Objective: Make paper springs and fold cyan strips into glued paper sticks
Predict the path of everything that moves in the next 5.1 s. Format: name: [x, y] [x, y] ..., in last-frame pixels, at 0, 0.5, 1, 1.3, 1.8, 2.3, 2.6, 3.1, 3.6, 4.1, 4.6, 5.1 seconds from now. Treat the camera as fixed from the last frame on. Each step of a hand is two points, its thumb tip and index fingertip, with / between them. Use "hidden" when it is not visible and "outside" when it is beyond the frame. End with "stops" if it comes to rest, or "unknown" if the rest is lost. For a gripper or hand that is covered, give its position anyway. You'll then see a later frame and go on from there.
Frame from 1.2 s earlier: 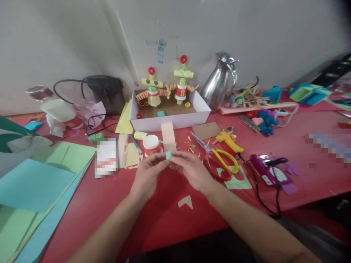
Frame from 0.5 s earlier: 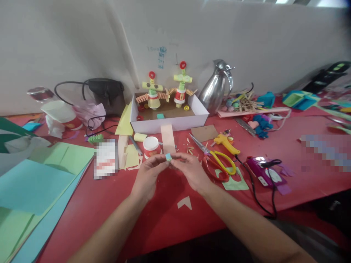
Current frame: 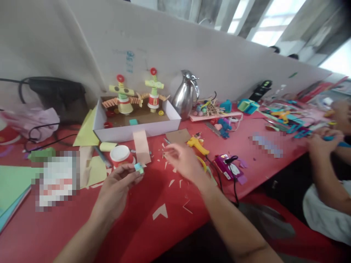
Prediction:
green and cyan paper spring: [139, 169] [137, 169] [136, 170] [137, 170] [137, 170] [138, 171] [139, 171] [135, 169] [129, 165] [130, 164] [133, 165] [134, 166]
yellow hot glue gun: [197, 145] [204, 136] [171, 176] [168, 177] [169, 176] [169, 179] [170, 180] [191, 151] [194, 150] stops
left hand: [140, 170]/[134, 168] [137, 172]/[131, 170] [137, 173]/[128, 172] [138, 173]/[127, 173] [138, 174]/[128, 173] [137, 175]/[127, 174] [137, 175]/[127, 174] [135, 172]/[125, 172] [129, 168]/[128, 162] [130, 167]/[128, 164] [133, 169]/[129, 167] [134, 170]/[128, 170]
right hand: [168, 155]/[166, 151] [203, 145]/[206, 137] [169, 188]/[174, 189] [166, 189]/[177, 195] [166, 187]/[171, 187] [164, 190]/[171, 188] [164, 191]/[172, 189] [188, 155]/[193, 153] [136, 175]/[137, 166] [133, 170]/[134, 162] [136, 171]/[138, 163] [137, 170]/[139, 164]

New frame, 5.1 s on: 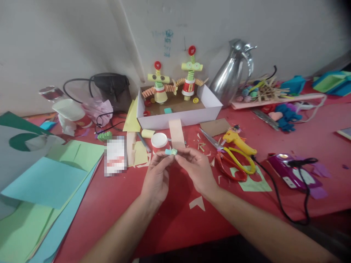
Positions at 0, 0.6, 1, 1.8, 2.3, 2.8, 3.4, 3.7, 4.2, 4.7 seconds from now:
green and cyan paper spring: [172, 152] [173, 153] [174, 154] [179, 155] stops
left hand: [173, 156]/[167, 155] [173, 155]/[169, 157] [174, 156]/[172, 157] [179, 159]/[174, 153] [178, 156]/[176, 157] [177, 156]/[175, 158] [179, 160]/[182, 155] [178, 162]/[182, 152] [178, 162]/[181, 152] [177, 162]/[178, 151]
right hand: [176, 156]/[176, 151] [175, 157]/[177, 153] [176, 156]/[179, 155] [181, 157]/[183, 154] [180, 159]/[181, 155] [180, 159]/[183, 155] [180, 157]/[184, 153] [180, 157]/[183, 152] [180, 158]/[183, 153] [180, 160]/[181, 154]

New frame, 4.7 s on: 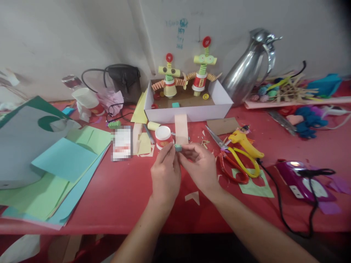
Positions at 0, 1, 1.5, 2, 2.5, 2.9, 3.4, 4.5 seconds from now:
left hand: [176, 155]/[179, 145] [182, 148]/[180, 139] [177, 150]/[182, 144] [179, 151]/[181, 143] [179, 151]/[178, 142] [179, 154]/[178, 147] [183, 153]/[184, 145] [179, 149]/[176, 143]
right hand: [179, 154]/[181, 148] [184, 148]/[185, 143] [181, 154]/[180, 147] [182, 151]/[181, 145] [181, 152]/[181, 141] [183, 152]/[181, 147] [185, 148]/[183, 145] [183, 152]/[185, 140]

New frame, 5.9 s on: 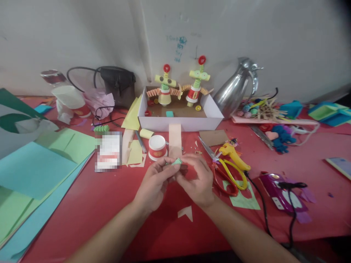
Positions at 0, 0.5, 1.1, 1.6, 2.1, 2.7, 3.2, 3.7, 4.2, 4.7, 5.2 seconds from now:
green and cyan paper spring: [177, 162] [184, 163] [181, 159] [180, 156] [173, 151] [177, 169] [173, 169] [173, 168] [172, 168] [172, 169] [173, 176]
tiny peach paper sliver: hidden hidden hidden hidden hidden hidden [180, 160] [178, 160] [180, 160] [182, 159] [195, 160]
left hand: [179, 165]/[177, 164] [174, 159]/[179, 160] [179, 165]/[179, 161] [176, 164]/[174, 156] [168, 158]/[163, 147] [169, 169]/[168, 165] [164, 176]/[159, 164] [165, 174]/[159, 164] [165, 174]/[161, 162] [164, 172]/[163, 165] [172, 172]/[173, 169]
right hand: [179, 168]/[180, 160] [184, 166]/[185, 163] [180, 168]/[184, 154] [178, 168]/[187, 150] [191, 156]/[186, 161] [189, 154]/[184, 157] [186, 162]/[180, 160] [183, 166]/[178, 160] [184, 164]/[179, 162] [189, 160]/[184, 157] [197, 158]/[195, 158]

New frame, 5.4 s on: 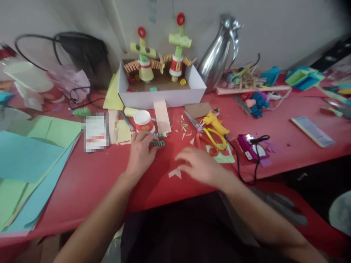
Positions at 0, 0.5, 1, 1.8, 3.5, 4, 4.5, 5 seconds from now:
red and yellow scissors: [205, 132] [205, 132] [205, 132] [205, 132] [219, 179] [217, 173] [216, 175] [214, 178]
notched peach paper piece: [175, 173] [175, 173] [183, 156] [175, 161] [175, 147] [176, 145] [175, 147] [174, 151]
left hand: [157, 144]/[158, 141] [154, 144]/[157, 141] [168, 158]/[167, 151] [177, 161]/[172, 160] [176, 149]/[164, 144] [175, 146]/[165, 142] [174, 148]/[164, 146] [172, 151]/[157, 147]
right hand: [179, 164]/[176, 162] [180, 167]/[177, 166] [180, 159]/[184, 153] [195, 153]/[191, 152] [224, 191]/[205, 177] [221, 184]/[201, 169] unknown

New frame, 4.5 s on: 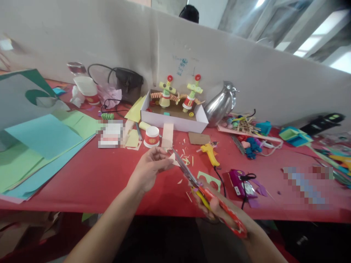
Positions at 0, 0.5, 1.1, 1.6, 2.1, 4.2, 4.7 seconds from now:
red and yellow scissors: [201, 190] [199, 191] [196, 192] [194, 195] [194, 193] hidden [195, 193]
notched peach paper piece: [174, 159] [172, 162] [173, 162] [174, 162] [175, 161] [178, 152] [177, 153]
left hand: [173, 159]/[165, 155] [171, 160]/[160, 155] [173, 161]/[167, 158] [173, 161]/[170, 164] [172, 161]/[170, 163] [177, 157]/[174, 157] [175, 156]/[174, 158]

